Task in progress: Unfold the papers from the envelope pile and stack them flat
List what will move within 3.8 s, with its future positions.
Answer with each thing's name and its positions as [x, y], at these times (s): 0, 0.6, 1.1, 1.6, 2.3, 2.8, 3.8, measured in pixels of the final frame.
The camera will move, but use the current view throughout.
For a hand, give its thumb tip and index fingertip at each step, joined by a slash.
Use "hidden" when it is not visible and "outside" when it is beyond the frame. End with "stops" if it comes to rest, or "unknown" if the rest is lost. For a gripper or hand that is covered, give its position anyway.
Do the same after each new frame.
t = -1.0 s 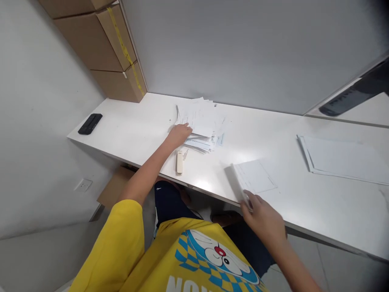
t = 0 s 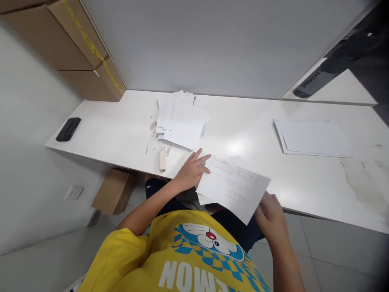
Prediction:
white sheets with handwriting: [234, 187] [227, 176] [221, 178] [216, 179] [239, 173] [237, 167] [184, 191]
left hand: [201, 170]/[209, 176] [191, 183]/[202, 174] [193, 191]/[192, 193] [198, 187]/[201, 194] [198, 168]/[201, 165] [200, 164]/[201, 159] [156, 175]/[156, 172]
right hand: [255, 202]/[246, 190] [250, 202]/[255, 192] [256, 202]/[250, 188] [247, 207]/[252, 192] [249, 175]/[248, 173] [250, 178]/[256, 174] [204, 185]/[201, 184]

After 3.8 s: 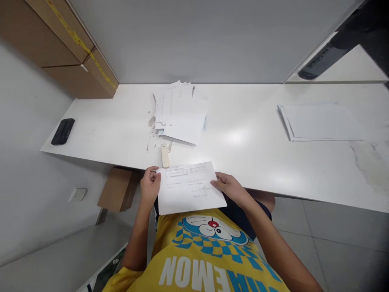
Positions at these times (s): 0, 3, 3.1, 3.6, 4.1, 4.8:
white sheets with handwriting: [190, 187] [322, 119] stops
white sheets with gray stripes: [182, 122] [191, 110] [190, 112] [224, 140] [229, 178] [230, 171]
left hand: [160, 174]/[159, 171] [177, 122]/[176, 112] [177, 121]/[178, 113] [200, 161]/[205, 145] [209, 193]/[218, 180] [202, 183]/[206, 181]
right hand: [210, 180]/[206, 179] [207, 132]/[213, 118] [205, 133]/[206, 127] [238, 170]/[238, 179] [246, 195]/[245, 199] [244, 187]/[237, 185]

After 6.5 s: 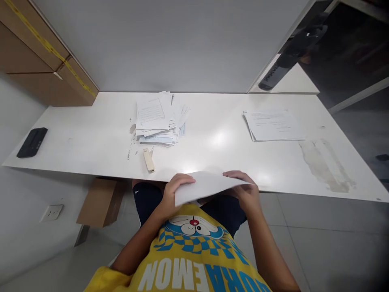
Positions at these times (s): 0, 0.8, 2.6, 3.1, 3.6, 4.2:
white sheets with gray stripes: [210, 187] [180, 194] hidden hidden [270, 127] [270, 127]
white sheets with bordered form: [151, 112] [151, 112] [151, 112] [151, 112] [153, 118] [202, 163]
left hand: [193, 201]/[195, 185] [146, 182]/[135, 166] [141, 150]/[146, 143] [141, 153]/[144, 147] [151, 134]/[153, 128] [164, 146]/[171, 136]
right hand: [238, 184]/[232, 181] [197, 177]/[193, 176] unknown

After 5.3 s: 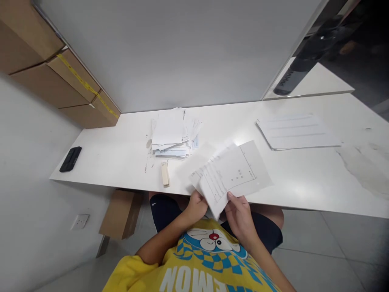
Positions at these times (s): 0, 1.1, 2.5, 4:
white sheets with bordered form: [228, 173] [220, 178] [197, 200] [200, 200]
left hand: [212, 191]/[215, 183] [192, 180]/[191, 174] [165, 172]/[168, 166] [168, 165]/[172, 163]
right hand: [232, 189]/[232, 178] [244, 183]/[245, 180] [218, 196]/[217, 194] [221, 193]/[218, 189]

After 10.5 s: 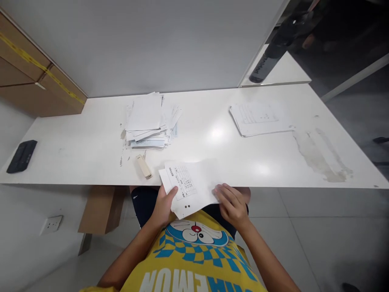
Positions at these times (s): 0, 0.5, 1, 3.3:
white sheets with printed table: [191, 186] [200, 150] [199, 166] hidden
left hand: [177, 182]/[177, 175] [173, 159]/[171, 156] [167, 165]/[165, 159] [152, 165]/[152, 156]
right hand: [224, 198]/[220, 186] [215, 160]/[212, 152] [217, 170]/[215, 166] unknown

